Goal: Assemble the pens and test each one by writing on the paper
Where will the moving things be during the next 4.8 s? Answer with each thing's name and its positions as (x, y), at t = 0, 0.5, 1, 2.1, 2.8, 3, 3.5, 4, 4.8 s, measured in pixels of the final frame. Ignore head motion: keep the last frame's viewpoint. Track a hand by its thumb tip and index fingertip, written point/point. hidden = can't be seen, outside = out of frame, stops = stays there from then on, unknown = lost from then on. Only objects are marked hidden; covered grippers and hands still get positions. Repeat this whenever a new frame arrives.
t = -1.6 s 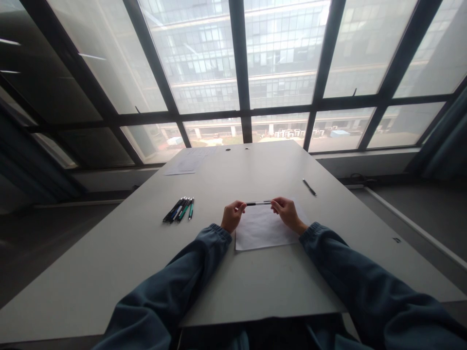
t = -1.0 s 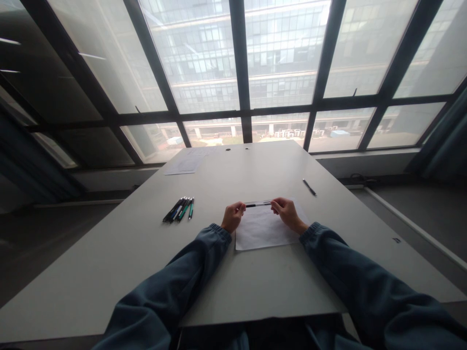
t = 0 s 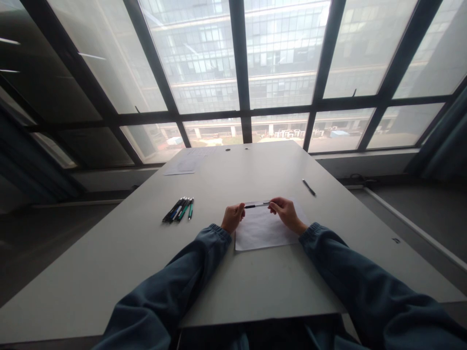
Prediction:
left hand: (244, 203)/(243, 218) (247, 205)/(245, 201) (247, 205)/(247, 204) (246, 203)/(246, 212) (247, 204)/(244, 198) (248, 206)/(246, 201) (247, 204)/(246, 206) (246, 203)/(245, 209) (245, 203)/(245, 213)

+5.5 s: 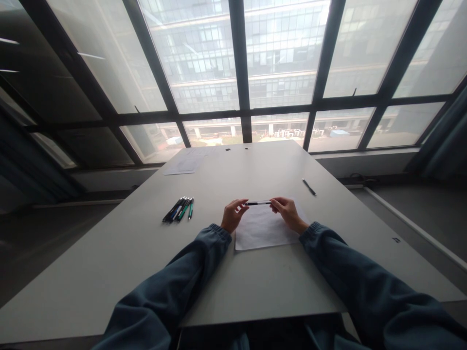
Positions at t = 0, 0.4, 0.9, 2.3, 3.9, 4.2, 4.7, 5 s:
clear pen barrel with black grip: (260, 203) (261, 203) (260, 203) (262, 202) hidden (273, 200) (270, 204) (270, 205)
thin pen ink refill: hidden hidden hidden hidden (248, 201) (250, 201) (255, 207) (257, 210)
left hand: (249, 206)/(249, 201) (248, 206)/(248, 204) (247, 205)/(247, 205) (248, 206)/(251, 202) (243, 202)/(244, 205) (245, 203)/(246, 208) (250, 207)/(250, 210) (252, 210)/(251, 213)

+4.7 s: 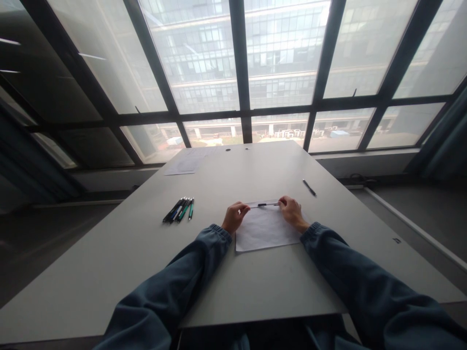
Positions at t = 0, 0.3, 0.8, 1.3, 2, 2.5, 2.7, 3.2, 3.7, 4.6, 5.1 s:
thin pen ink refill: (255, 207) (257, 210) (258, 211) (260, 212) (265, 209) stops
left hand: (250, 207)/(250, 211) (252, 210)/(251, 213) (253, 211)/(253, 214) (255, 214)/(256, 212) (250, 212)/(252, 213) (251, 211)/(253, 210) (246, 207)/(250, 205) (244, 205)/(244, 203) (244, 209)/(248, 209) (235, 202)/(238, 195) (235, 208)/(238, 202)
right hand: (279, 202)/(278, 203) (279, 205)/(278, 206) (266, 210)/(264, 209) (266, 211)/(265, 214) (271, 208)/(269, 210) (271, 211)/(270, 214) (270, 210)/(270, 213) (271, 205)/(274, 213) (271, 205)/(274, 212) (285, 196)/(279, 192) (288, 203)/(284, 196)

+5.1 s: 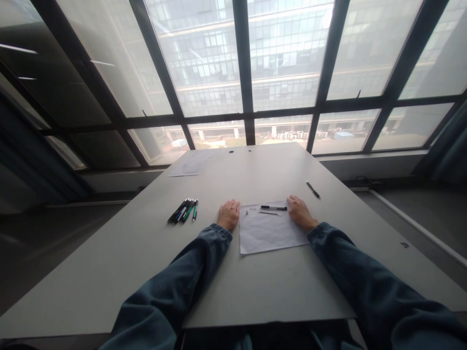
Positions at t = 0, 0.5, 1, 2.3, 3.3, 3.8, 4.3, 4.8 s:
tiny pen spring: (253, 217) (253, 217) (253, 217) hidden (255, 207) stops
left hand: (238, 209)/(240, 203) (238, 209)/(241, 203) (238, 207)/(241, 202) (252, 213)/(254, 213) (254, 208)/(256, 207) stops
right hand: (292, 205)/(287, 198) (292, 205)/(287, 200) (292, 205)/(287, 200) (270, 214)/(268, 213) (274, 206)/(273, 210) (274, 207)/(273, 210) stops

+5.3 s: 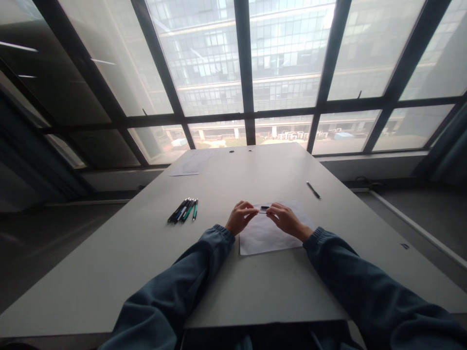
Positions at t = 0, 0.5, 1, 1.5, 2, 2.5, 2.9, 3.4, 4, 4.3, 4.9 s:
thin pen ink refill: (263, 213) (263, 214) (265, 209) (264, 209) (264, 209) (262, 212) (263, 213) (262, 214) (260, 208) (257, 205) (256, 204)
left hand: (257, 213)/(260, 212) (259, 216)/(260, 209) (253, 215)/(249, 209) (252, 208)/(251, 209) (253, 210)/(254, 209) (257, 213)/(259, 211) (258, 215)/(259, 214) (258, 215)/(259, 214) (253, 209)/(255, 210) (251, 206)/(252, 208) (250, 206)/(251, 208)
right hand: (268, 214)/(266, 216) (268, 213)/(267, 217) (271, 210)/(270, 214) (271, 210)/(270, 214) (271, 210)/(270, 214) (269, 212)/(269, 216) (270, 212)/(269, 217) (269, 213)/(269, 219) (277, 206)/(272, 202) (278, 211)/(275, 206) (277, 210)/(276, 210)

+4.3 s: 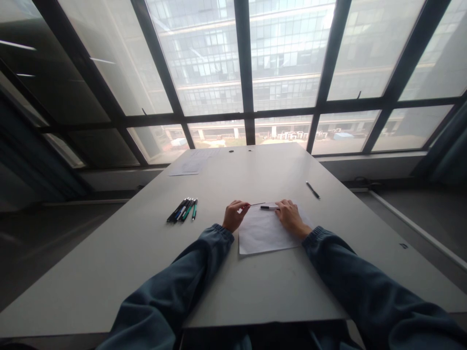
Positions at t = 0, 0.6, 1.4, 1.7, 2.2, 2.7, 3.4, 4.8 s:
right hand: (277, 211)/(275, 206) (277, 209)/(275, 210) (276, 205)/(273, 199) (275, 204)/(272, 203) (275, 204)/(272, 204) (275, 204)/(273, 204) (274, 205)/(272, 205) (267, 212)/(265, 211)

